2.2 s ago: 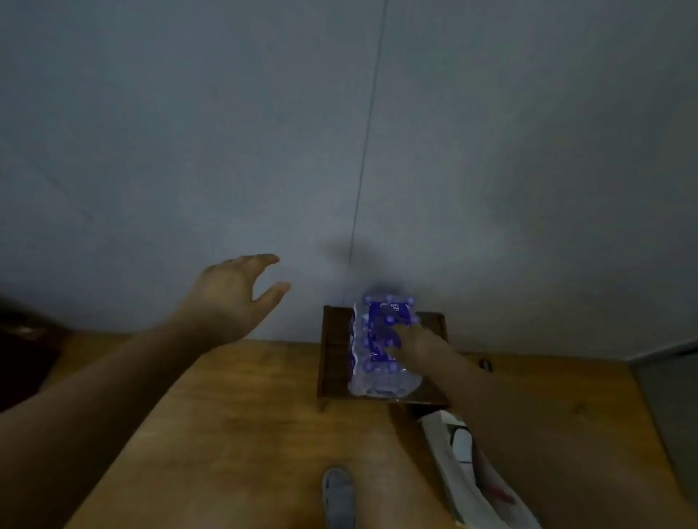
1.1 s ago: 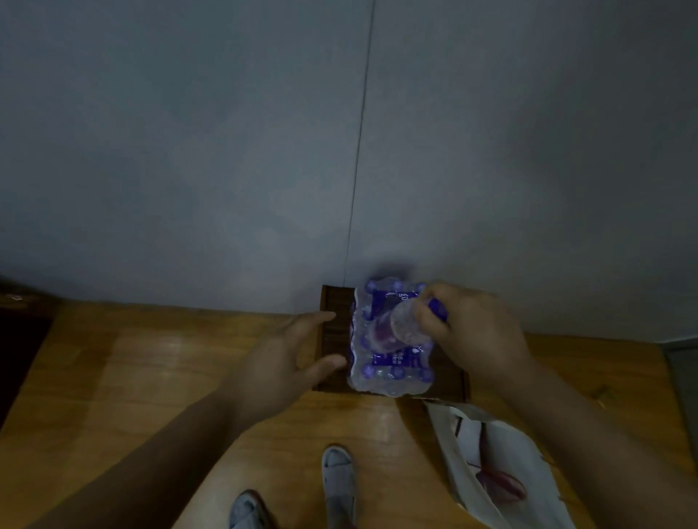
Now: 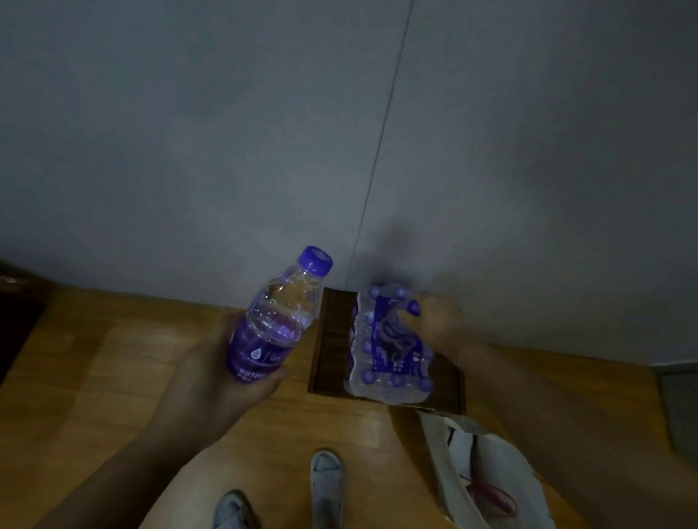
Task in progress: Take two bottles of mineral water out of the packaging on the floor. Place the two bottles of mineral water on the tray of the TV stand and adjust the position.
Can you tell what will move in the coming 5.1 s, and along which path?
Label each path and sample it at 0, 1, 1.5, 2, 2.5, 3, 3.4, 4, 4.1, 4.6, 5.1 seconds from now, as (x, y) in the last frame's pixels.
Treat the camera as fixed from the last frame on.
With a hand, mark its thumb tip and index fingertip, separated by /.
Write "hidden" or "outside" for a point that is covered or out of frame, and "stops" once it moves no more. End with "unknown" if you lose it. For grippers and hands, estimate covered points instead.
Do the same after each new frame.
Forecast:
clear water bottle with purple label and cap: (270, 327) hidden hidden hidden hidden hidden hidden hidden hidden outside outside
clear water bottle with purple label and cap: (400, 330) outside hidden hidden hidden hidden hidden hidden hidden outside outside
right hand: (404, 310)/(413, 316) outside unknown

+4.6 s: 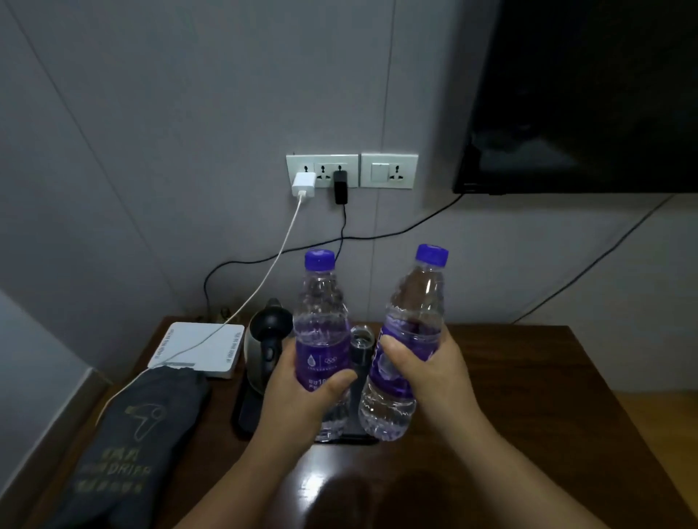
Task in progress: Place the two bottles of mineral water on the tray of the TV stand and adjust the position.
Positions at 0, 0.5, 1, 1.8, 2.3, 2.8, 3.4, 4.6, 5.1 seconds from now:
clear water bottle with purple label and cap: (323, 349) (330, 370) (333, 357) (334, 358) (334, 353) stops
clear water bottle with purple label and cap: (406, 345) (372, 369) (366, 364) (364, 353) stops
left hand: (355, 376)/(331, 332) (352, 387)/(327, 361) (349, 368)/(329, 350) (347, 384)/(335, 368) (338, 385)/(330, 361) (340, 386)/(328, 366) stops
right hand: (384, 344)/(396, 315) (353, 377)/(370, 354) (347, 368)/(364, 351) (353, 387)/(368, 358) (354, 386)/(367, 355) (358, 383)/(363, 361) (357, 382)/(368, 356) (357, 382)/(374, 352) (360, 380)/(375, 350)

